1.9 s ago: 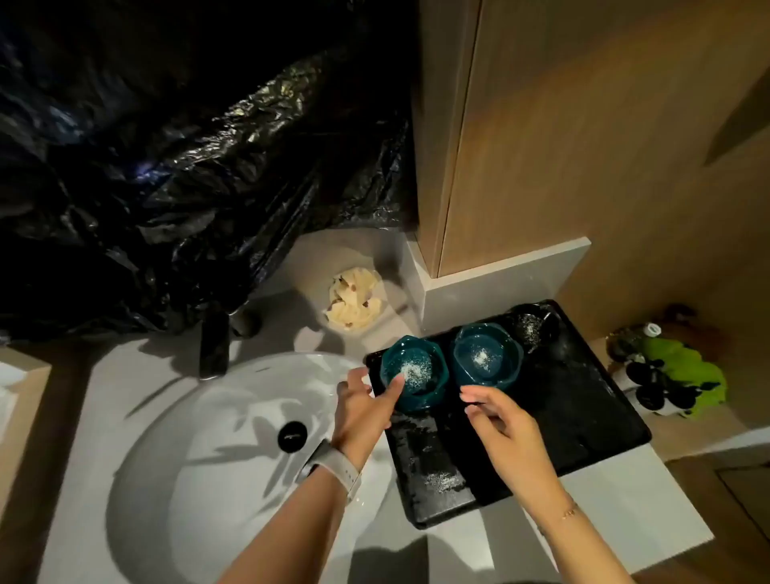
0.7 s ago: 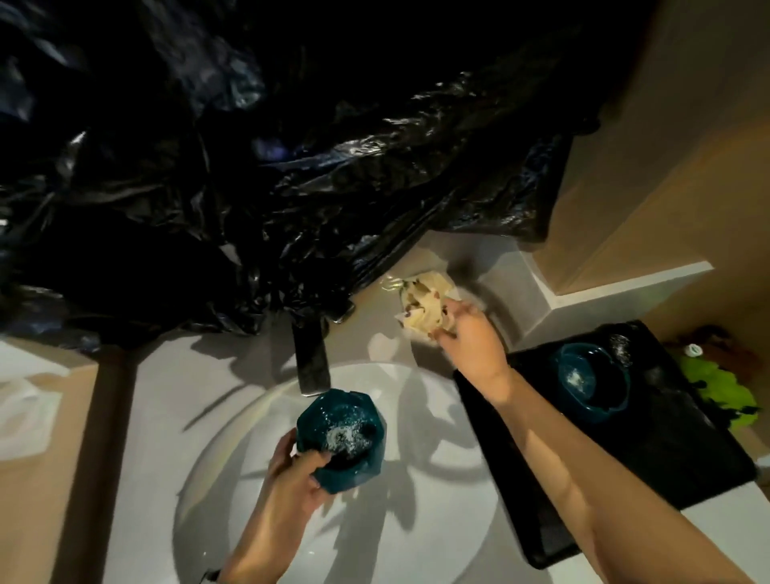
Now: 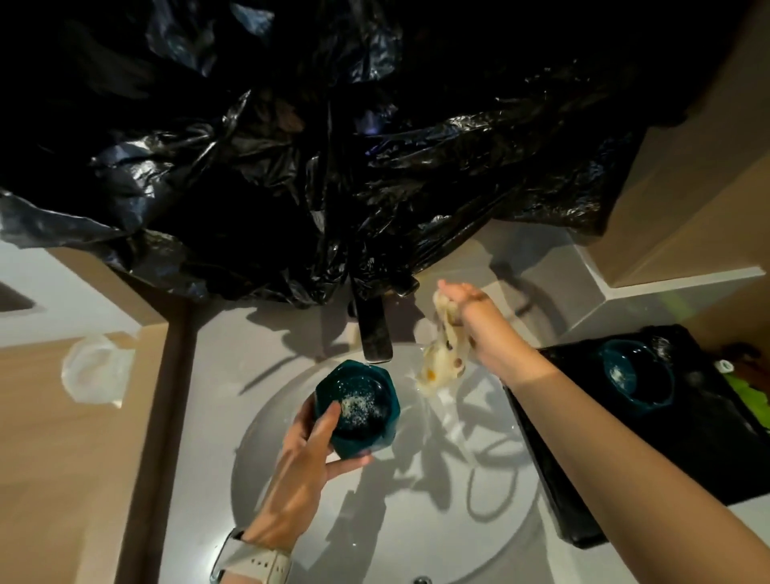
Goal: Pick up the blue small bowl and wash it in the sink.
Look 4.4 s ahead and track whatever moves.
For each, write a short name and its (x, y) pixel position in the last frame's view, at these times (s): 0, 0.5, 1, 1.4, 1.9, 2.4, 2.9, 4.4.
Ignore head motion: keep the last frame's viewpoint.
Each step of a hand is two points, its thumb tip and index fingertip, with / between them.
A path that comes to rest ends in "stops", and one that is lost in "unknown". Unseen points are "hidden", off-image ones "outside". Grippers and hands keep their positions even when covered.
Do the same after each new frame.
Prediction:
teal faceted small bowl: (357, 408) (352, 395) (372, 390) (372, 388) (339, 393) (369, 404) (365, 406) (363, 409)
cream patterned dishcloth: (444, 347) (414, 319) (458, 420) (458, 419) (474, 427) (399, 387) (370, 413) (365, 413)
left hand: (339, 409)/(338, 387) (348, 401)/(335, 374) (365, 384)/(352, 368) (363, 382)/(356, 359) (340, 395)/(329, 353) (354, 385)/(357, 369) (355, 383)/(358, 371) (356, 393)/(352, 371)
right hand: (433, 282)/(434, 291) (397, 260)/(405, 280) (461, 395)/(452, 402) (464, 397)/(450, 395) (484, 406)/(478, 397) (397, 379)/(392, 369) (375, 408)/(376, 408) (374, 408)/(366, 410)

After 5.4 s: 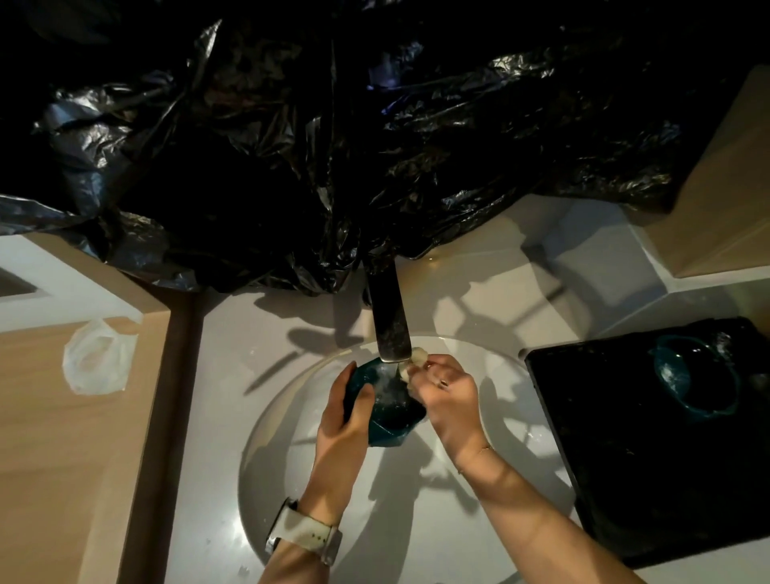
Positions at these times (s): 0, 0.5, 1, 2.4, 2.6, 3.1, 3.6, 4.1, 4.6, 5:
teal faceted small bowl: (385, 402) (379, 392) (387, 384) (401, 406) (393, 415) (401, 401) (394, 397) (377, 417) (381, 423) (379, 403)
cream patterned dishcloth: (414, 365) (407, 391) (412, 396) (421, 385) (414, 399) (425, 425) (427, 368) (379, 391) (386, 386) (399, 403)
left hand: (368, 390)/(361, 363) (370, 372)/(354, 349) (374, 371)/(369, 344) (377, 370)/(386, 372) (369, 379)/(378, 382) (387, 414)/(388, 404) (393, 378)/(392, 382) (364, 383)/(378, 382) (368, 381)/(388, 395) (351, 358)/(380, 371)
right hand: (407, 371)/(413, 372) (406, 381)/(400, 397) (409, 378)/(383, 381) (425, 369)/(397, 381) (413, 390)/(393, 390) (408, 351)/(390, 371) (415, 360)/(409, 373) (379, 397)/(376, 388) (371, 379)/(377, 378) (388, 407)/(390, 400)

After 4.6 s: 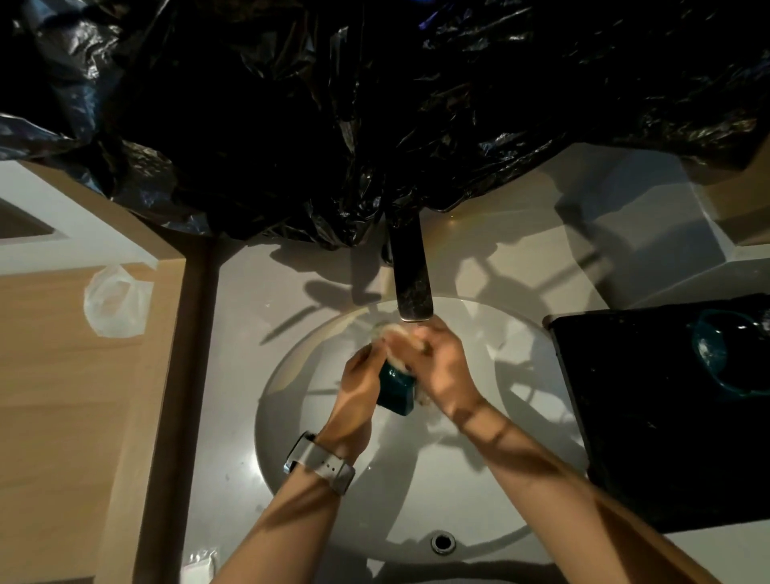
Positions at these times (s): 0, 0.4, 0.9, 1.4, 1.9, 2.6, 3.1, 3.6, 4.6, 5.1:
teal faceted small bowl: (396, 382) (394, 362) (393, 365) (382, 361) (387, 369) (406, 354) (400, 365) (396, 370) (390, 370) (402, 382)
cream patterned dishcloth: (403, 346) (415, 364) (403, 340) (409, 362) (395, 354) (438, 333) (424, 344) (413, 349) (402, 352) (410, 353)
left hand: (385, 339)/(405, 354) (368, 315)/(397, 331) (369, 328)/(401, 337) (356, 335)/(378, 340) (363, 335)/(387, 343) (372, 321)/(407, 332) (389, 331)/(397, 335) (388, 336)/(395, 342) (372, 318)/(417, 342) (387, 325)/(415, 333)
right hand: (387, 338)/(394, 337) (405, 367)/(406, 360) (404, 336)/(407, 344) (404, 359)/(404, 379) (395, 362)/(393, 368) (421, 333)/(427, 322) (412, 331)/(400, 342) (406, 334)/(390, 340) (391, 335)/(382, 344) (398, 329)/(393, 343)

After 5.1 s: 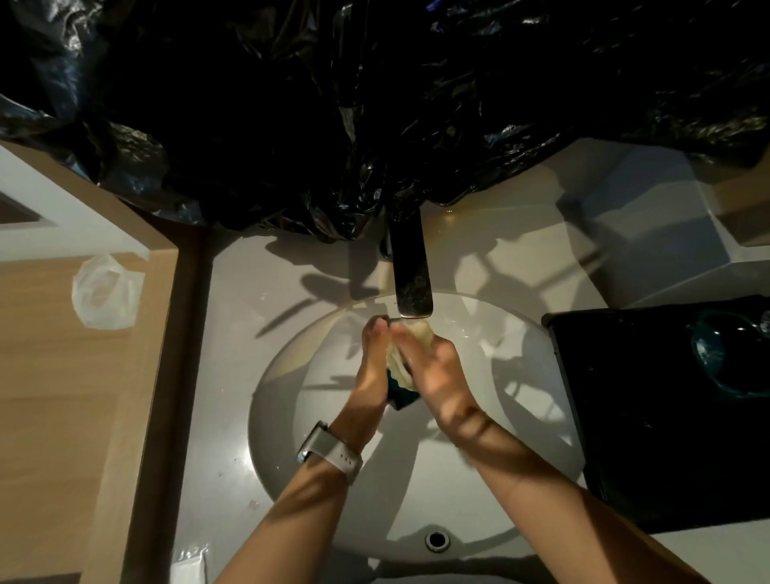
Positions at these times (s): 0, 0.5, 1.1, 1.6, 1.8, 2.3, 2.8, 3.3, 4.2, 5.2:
teal faceted small bowl: (399, 378) (398, 378) (396, 374) (394, 374) (392, 370) (387, 364) (394, 362) (401, 360) (408, 358) (393, 362)
cream patterned dishcloth: (408, 349) (404, 350) (402, 348) (398, 344) (398, 352) (399, 354) (401, 366) (420, 339) (437, 327) (422, 360)
left hand: (385, 321)/(412, 329) (385, 320)/(416, 333) (385, 328)/(396, 319) (383, 320)/(387, 319) (380, 319)/(416, 347) (378, 320)/(413, 337) (373, 321)/(419, 344) (374, 318)/(389, 312) (407, 326)/(418, 339) (387, 327)/(406, 339)
right hand: (396, 325)/(390, 338) (396, 322)/(390, 339) (389, 317)/(383, 331) (387, 317)/(378, 335) (389, 329)/(380, 341) (381, 340)/(374, 342) (384, 349)/(381, 360) (404, 309)/(395, 323) (421, 320)/(412, 312) (397, 352)/(397, 344)

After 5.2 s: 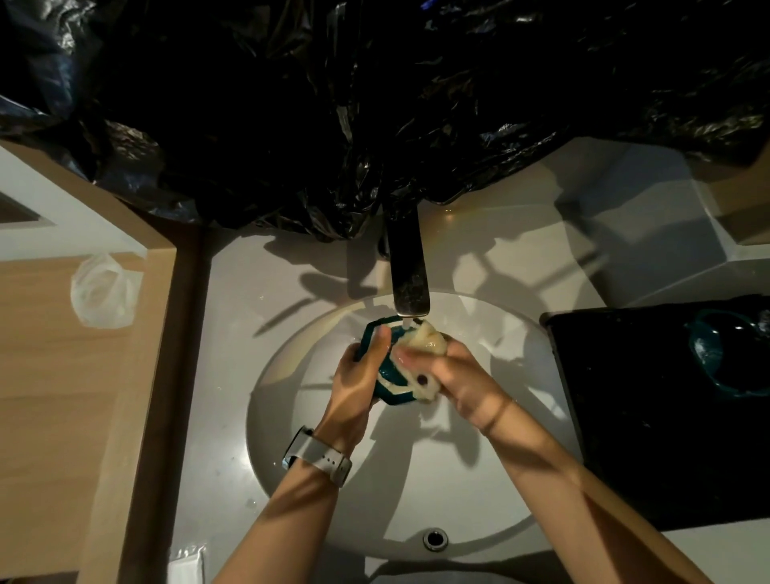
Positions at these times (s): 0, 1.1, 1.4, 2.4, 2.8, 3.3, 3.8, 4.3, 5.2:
teal faceted small bowl: (391, 361) (389, 362) (386, 366) (399, 357) (404, 346) (397, 357) (402, 361) (405, 358) (407, 370)
cream patterned dishcloth: (420, 359) (403, 336) (395, 334) (431, 340) (446, 344) (397, 352) (412, 351) (406, 350) (414, 379)
left hand: (385, 326)/(404, 338) (388, 334)/(398, 334) (378, 341)/(390, 345) (361, 328)/(395, 335) (373, 321)/(381, 319) (379, 319)/(385, 325) (384, 312)/(393, 318) (384, 313)/(392, 317) (382, 335)/(388, 337)
right hand: (395, 351)/(395, 343) (399, 343)/(385, 328) (386, 328)/(389, 327) (409, 331)/(408, 327) (443, 335)/(436, 325) (396, 355)/(387, 346) (400, 361)/(388, 354) (406, 367)/(396, 361) (424, 377)/(425, 388)

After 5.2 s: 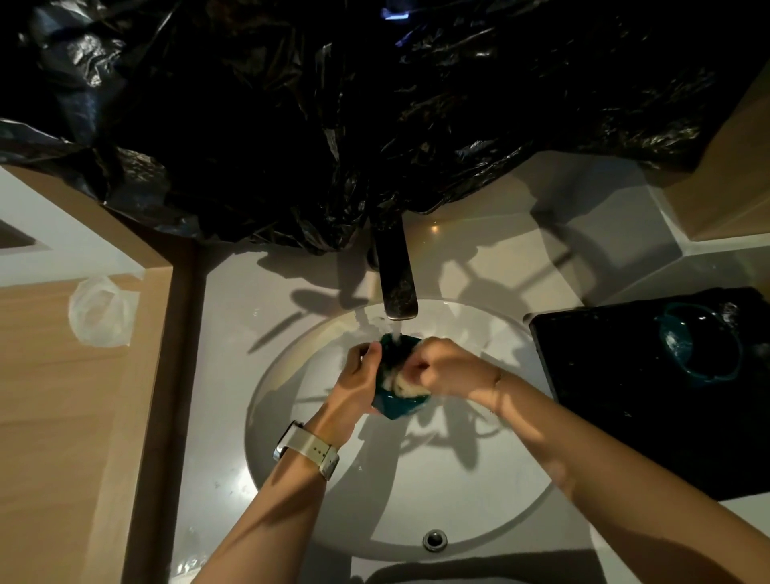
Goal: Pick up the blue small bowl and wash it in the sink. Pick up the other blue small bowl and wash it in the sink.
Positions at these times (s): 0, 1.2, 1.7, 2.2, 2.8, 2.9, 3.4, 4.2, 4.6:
teal faceted small bowl: (399, 376) (360, 352) (281, 318) (253, 287) stops
teal scalloped small bowl: (700, 342) (700, 342) (700, 342) (700, 342) (700, 342) (700, 342) (700, 342) (674, 337) (475, 332)
cream patterned dishcloth: (407, 382) (469, 417) (434, 399) (421, 380) (478, 389) (506, 399) (696, 441) (715, 432) (574, 387)
left hand: (374, 341)/(380, 344) (367, 377)/(358, 325) (237, 301)/(244, 307) (208, 272)/(205, 288) (231, 309)/(208, 297) (286, 346)/(274, 323) (602, 373)/(618, 366) (639, 352)/(622, 337) (459, 343)/(455, 331)
right hand: (416, 380)/(417, 389) (455, 376)/(474, 383) (420, 381)/(424, 388) (406, 352)/(415, 367) (477, 356)/(480, 356) (516, 360)/(515, 366) (725, 389)/(702, 403) (750, 406)/(697, 394) (615, 347)/(561, 346)

